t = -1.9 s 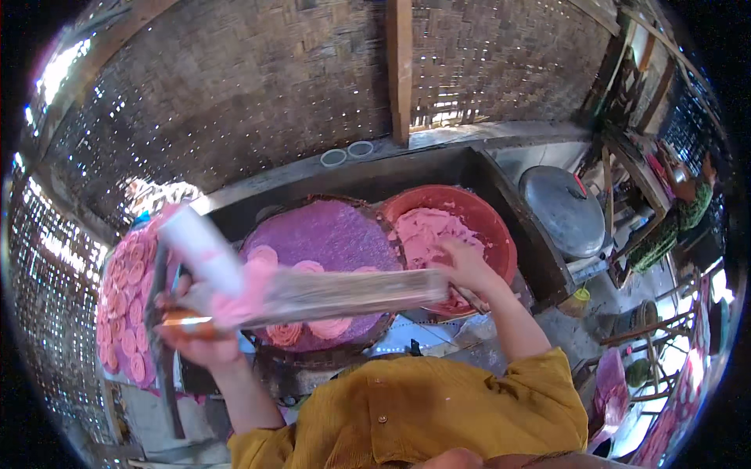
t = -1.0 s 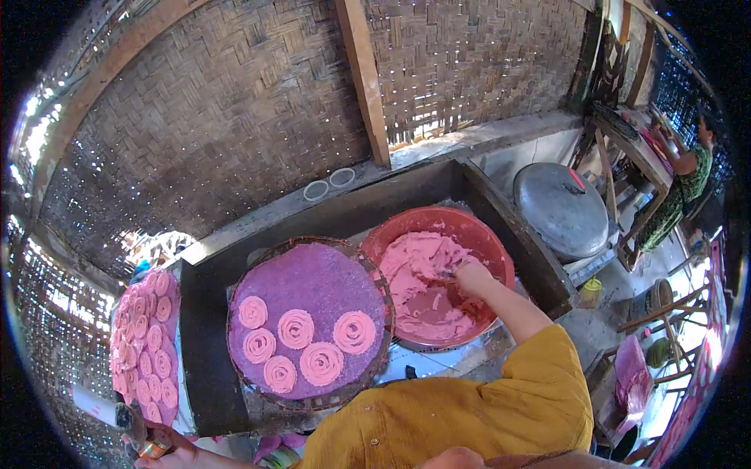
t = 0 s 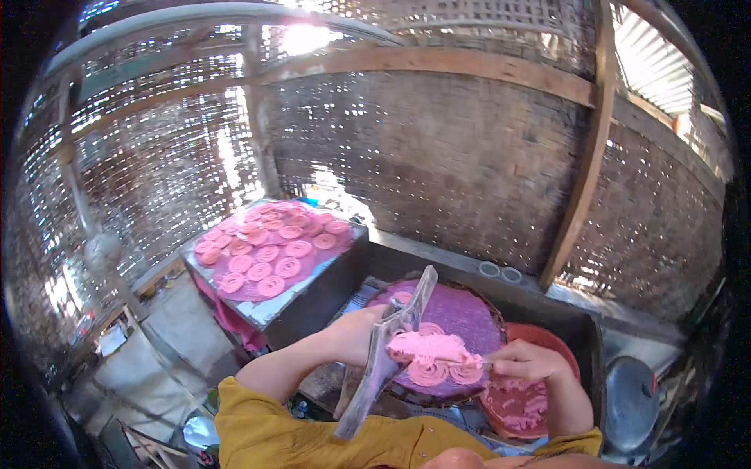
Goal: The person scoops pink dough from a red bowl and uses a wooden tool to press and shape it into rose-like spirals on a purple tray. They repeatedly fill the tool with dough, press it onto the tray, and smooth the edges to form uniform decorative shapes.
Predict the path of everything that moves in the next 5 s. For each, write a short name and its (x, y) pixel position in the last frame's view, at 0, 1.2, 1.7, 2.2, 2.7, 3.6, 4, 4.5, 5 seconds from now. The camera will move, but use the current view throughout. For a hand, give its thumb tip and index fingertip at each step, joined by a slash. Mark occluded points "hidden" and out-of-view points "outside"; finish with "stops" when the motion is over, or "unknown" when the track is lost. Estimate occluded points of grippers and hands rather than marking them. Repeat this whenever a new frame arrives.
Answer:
wooden press handle with brass cylinder: (385, 349) (373, 341) (367, 342) (383, 343) (370, 312) (433, 304) (448, 319) (390, 281) (405, 328)
wooden press handle with white plunger: (350, 393) (342, 390) (368, 379) (347, 389) (373, 364) (446, 374) (457, 377) (453, 356) (513, 347)
wooden dough spatula: (467, 359) (448, 330) (453, 331) (458, 332) (475, 314) (474, 344) (503, 335) (556, 378) hidden
left hand: (395, 360)/(404, 331) (388, 343)/(393, 316) (387, 341)/(390, 316) (396, 349)/(398, 320) (389, 320)/(396, 294) (442, 301)/(448, 292) (457, 317)/(463, 304) (431, 301)/(426, 279) (426, 343)/(432, 291)
right hand: (499, 365)/(485, 363) (457, 337)/(449, 324) (476, 344)/(468, 327) (471, 342)/(487, 328) (511, 324)/(517, 317) (493, 362)/(504, 345) (506, 351)/(518, 338) (557, 376)/(572, 362) (546, 364)/(497, 341)

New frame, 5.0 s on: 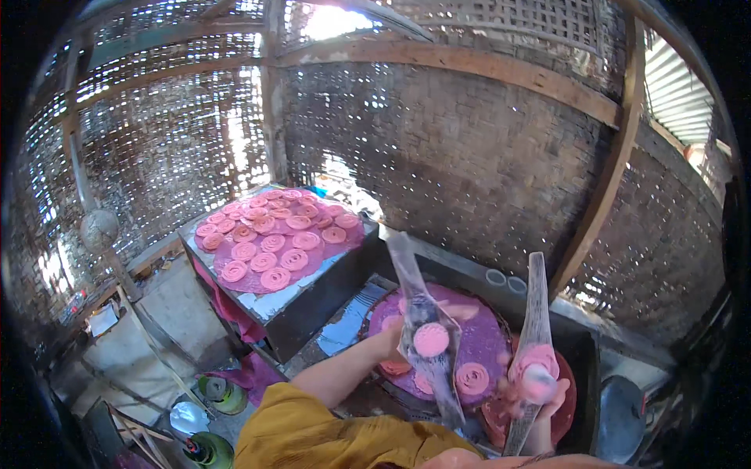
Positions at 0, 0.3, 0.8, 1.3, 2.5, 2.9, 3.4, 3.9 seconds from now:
wooden press handle with brass cylinder: (429, 338) (430, 336) (433, 338) (382, 341) (295, 360) (308, 362) (456, 319) (486, 355)
wooden press handle with white plunger: (535, 366) (520, 344) (469, 340) (421, 333) (254, 344) (269, 344) (510, 328) (532, 325)
left hand: (449, 355)/(461, 303) (441, 363)/(453, 327) (433, 378)/(431, 363) (401, 364)/(395, 340) (287, 335)/(311, 324) (314, 334)/(320, 307) (455, 351)/(482, 302) (485, 289)/(505, 223)
right hand: (565, 385)/(519, 358) (490, 384)/(541, 312) (449, 403)/(474, 356) (476, 389)/(500, 329) (498, 398)/(489, 400) (468, 415)/(459, 421) (500, 394)/(468, 379) (512, 372)/(484, 378)

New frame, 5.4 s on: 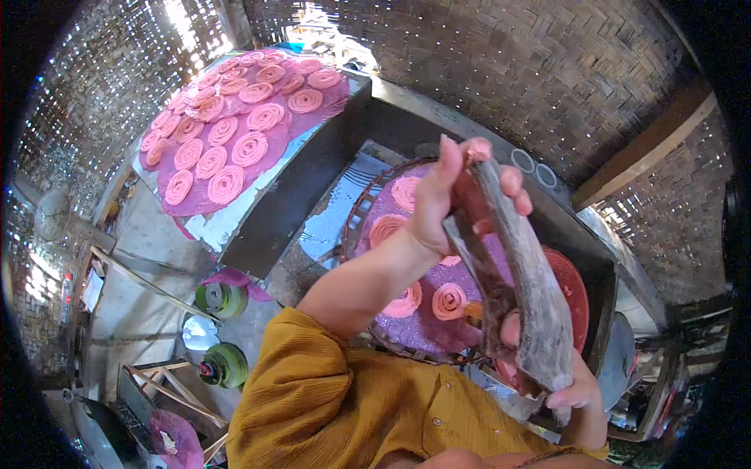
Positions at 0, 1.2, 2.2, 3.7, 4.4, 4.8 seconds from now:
wooden press handle with brass cylinder: (493, 303) (498, 266) (510, 234) (512, 263) (520, 242) (515, 235)
wooden press handle with white plunger: (537, 307) (536, 283) (538, 269) (551, 275) (544, 221) (540, 219)
left hand: (428, 135)/(473, 153) (478, 132)/(529, 151) (426, 273)/(418, 268) (473, 138)/(511, 155) (478, 113)/(507, 111) (468, 112)/(490, 104)
right hand: (551, 402)/(530, 357) (527, 377)/(532, 325) (530, 346)/(529, 305) (558, 357)/(535, 314) (563, 255)/(540, 262) (565, 262)/(544, 271)

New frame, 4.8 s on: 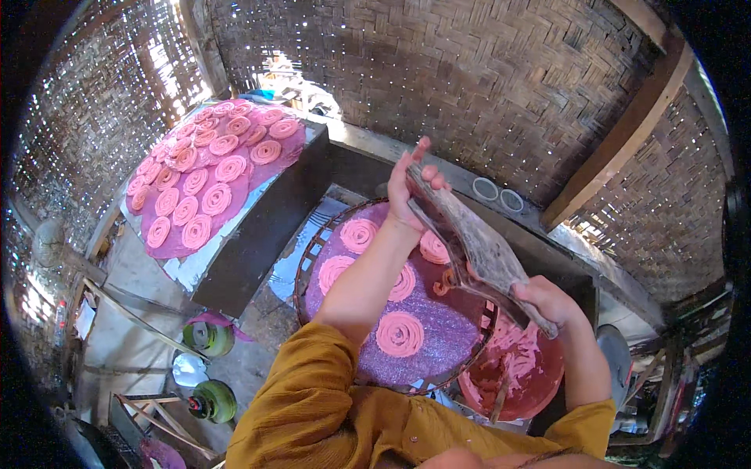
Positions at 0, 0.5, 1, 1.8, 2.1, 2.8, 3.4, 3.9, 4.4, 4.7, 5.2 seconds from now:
wooden press handle with brass cylinder: (458, 267) (452, 264) (435, 243) (441, 232) (430, 236) (456, 273) (488, 270) (503, 279) (513, 285) (514, 288) (500, 336)
wooden press handle with white plunger: (483, 249) (483, 256) (480, 258) (480, 253) (471, 254) (483, 271) (518, 267) (533, 278) (542, 282) (544, 283) (533, 318)
left hand: (403, 152)/(426, 140) (393, 139)/(419, 123) (390, 137)/(414, 123) (407, 134)/(432, 121) (396, 133)/(425, 120) (426, 264)/(429, 269) (448, 289)/(441, 285) (439, 320)/(442, 272) (439, 332)/(444, 284) (444, 313)/(446, 268) (469, 159)/(535, 175)
right hand: (515, 288)/(499, 300) (516, 307)/(507, 309) (515, 314)/(509, 319) (503, 307)/(504, 316) (495, 307)/(494, 315) (506, 322)/(492, 327) (529, 320)/(511, 317) (541, 329)/(522, 326) (550, 335)/(528, 334) (555, 339)/(528, 336) (552, 367)/(511, 368)

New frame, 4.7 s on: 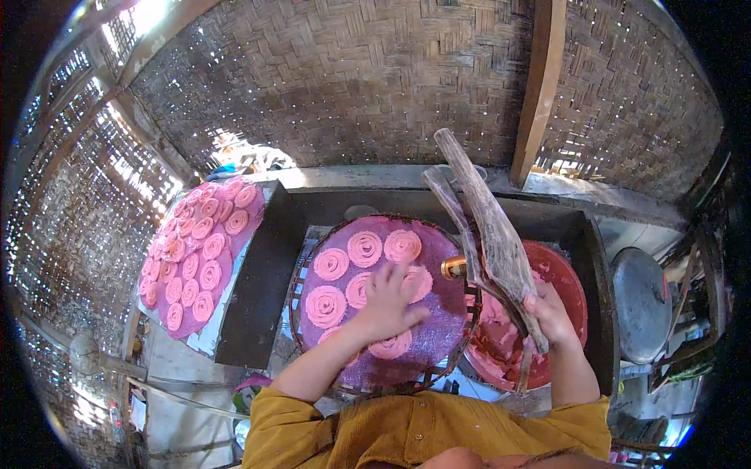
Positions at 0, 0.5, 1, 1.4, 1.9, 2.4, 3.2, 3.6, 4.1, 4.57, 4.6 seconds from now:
wooden press handle with brass cylinder: (472, 260) (458, 312) (445, 301) (435, 300) (423, 312) (416, 321) (448, 320) (442, 291) (424, 292) (407, 298) (407, 298)
wooden press handle with white plunger: (501, 244) (484, 285) (463, 282) (458, 284) (453, 303) (450, 310) (490, 320) (478, 289) (452, 286) (432, 289) (433, 289)
left hand: (425, 306)/(413, 265) (361, 170)/(428, 152) (362, 204)/(398, 186) (351, 206)/(384, 183) (326, 204)/(363, 181) (309, 205)/(349, 186) (325, 173)/(380, 148) (348, 173)/(393, 159) (330, 172)/(369, 168) (324, 181)/(357, 190) (325, 183)/(359, 191)
right hand: (530, 295)/(510, 300) (536, 325)/(502, 338) (502, 300)/(495, 326) (498, 311)/(502, 325) (509, 333)/(515, 343) (506, 342)/(508, 340) (544, 365)/(545, 353) (524, 334)/(528, 328) (488, 324)/(493, 312) (469, 330)/(481, 324) (469, 331)/(482, 325)

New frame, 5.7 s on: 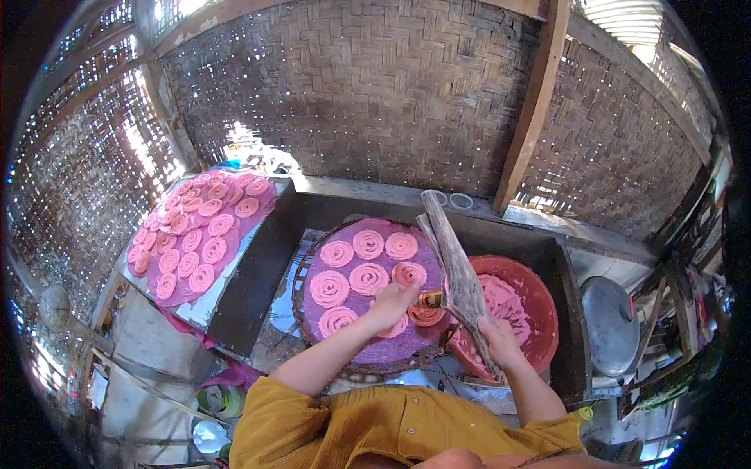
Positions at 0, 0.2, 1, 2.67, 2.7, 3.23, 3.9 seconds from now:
wooden press handle with brass cylinder: (444, 293) (456, 287) (490, 296) (444, 397) (440, 392) (428, 367) (428, 367)
wooden press handle with white plunger: (462, 284) (483, 280) (530, 286) (431, 398) stops
left hand: (417, 286)/(409, 301) (419, 298)/(410, 303) (417, 351)/(426, 312) (350, 277)/(340, 256) (337, 272)/(326, 253) (305, 272)/(297, 263) (309, 272)/(306, 268)
right hand: (481, 318)/(470, 333) (492, 317)/(480, 332) (522, 330)/(505, 338) (449, 428)/(461, 418) (443, 423)/(456, 413) (461, 348)/(463, 345) (440, 268)/(443, 254)

